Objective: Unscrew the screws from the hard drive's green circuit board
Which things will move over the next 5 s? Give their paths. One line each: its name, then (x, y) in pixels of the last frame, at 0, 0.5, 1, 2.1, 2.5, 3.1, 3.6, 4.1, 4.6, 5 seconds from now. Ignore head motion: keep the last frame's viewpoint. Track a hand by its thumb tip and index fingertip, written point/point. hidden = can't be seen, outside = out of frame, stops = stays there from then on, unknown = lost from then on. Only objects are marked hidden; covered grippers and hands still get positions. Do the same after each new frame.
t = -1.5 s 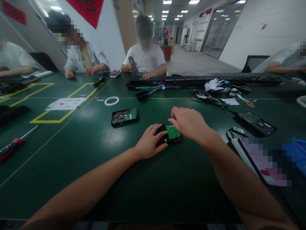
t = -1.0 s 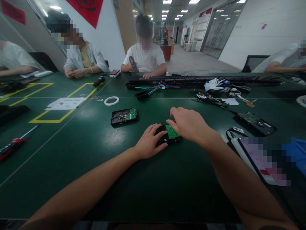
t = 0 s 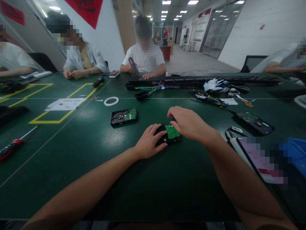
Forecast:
right hand: (174, 121)/(170, 118) (171, 117)/(176, 116) (172, 120)/(171, 116) (173, 119)/(172, 115) (174, 121)/(168, 115) (172, 120)/(169, 112) (168, 117)/(169, 112) (170, 112)/(171, 113) (170, 112)/(174, 113) (173, 119)/(168, 116)

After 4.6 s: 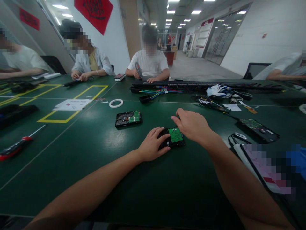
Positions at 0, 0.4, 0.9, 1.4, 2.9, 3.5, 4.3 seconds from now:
right hand: (173, 116)/(178, 117) (177, 123)/(172, 119) (176, 122)/(174, 120) (175, 116)/(179, 117) (175, 119)/(178, 119) (175, 120)/(177, 120) (178, 123)/(176, 123)

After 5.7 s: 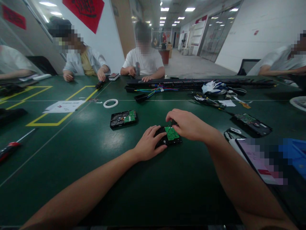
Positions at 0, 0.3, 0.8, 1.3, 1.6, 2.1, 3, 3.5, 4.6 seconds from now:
right hand: (175, 125)/(169, 122) (174, 121)/(174, 121) (171, 126)/(168, 123) (177, 123)/(171, 120) (171, 119)/(173, 118) (172, 121)/(167, 117) (170, 119)/(172, 118) (172, 119)/(174, 120) (172, 123)/(168, 119)

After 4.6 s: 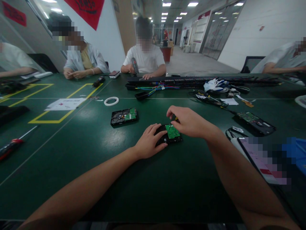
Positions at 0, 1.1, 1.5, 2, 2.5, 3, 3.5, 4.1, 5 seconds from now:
right hand: (172, 121)/(169, 118) (174, 122)/(169, 118) (174, 120)/(174, 118) (173, 118)/(176, 116) (173, 123)/(171, 121) (174, 122)/(170, 121) (173, 121)/(172, 118) (174, 120)/(174, 117) (172, 123)/(169, 120)

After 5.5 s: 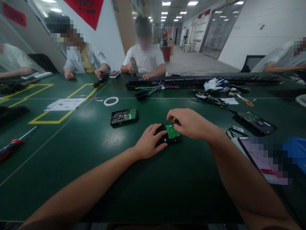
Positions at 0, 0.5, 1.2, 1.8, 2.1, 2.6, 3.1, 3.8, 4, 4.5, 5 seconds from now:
right hand: (175, 122)/(169, 121) (175, 121)/(171, 119) (176, 118)/(173, 117) (173, 118)/(173, 115) (175, 122)/(168, 121) (174, 122)/(169, 115) (175, 122)/(172, 121) (176, 119)/(173, 117) (173, 118)/(172, 115) (172, 115)/(171, 112) (171, 116)/(172, 115)

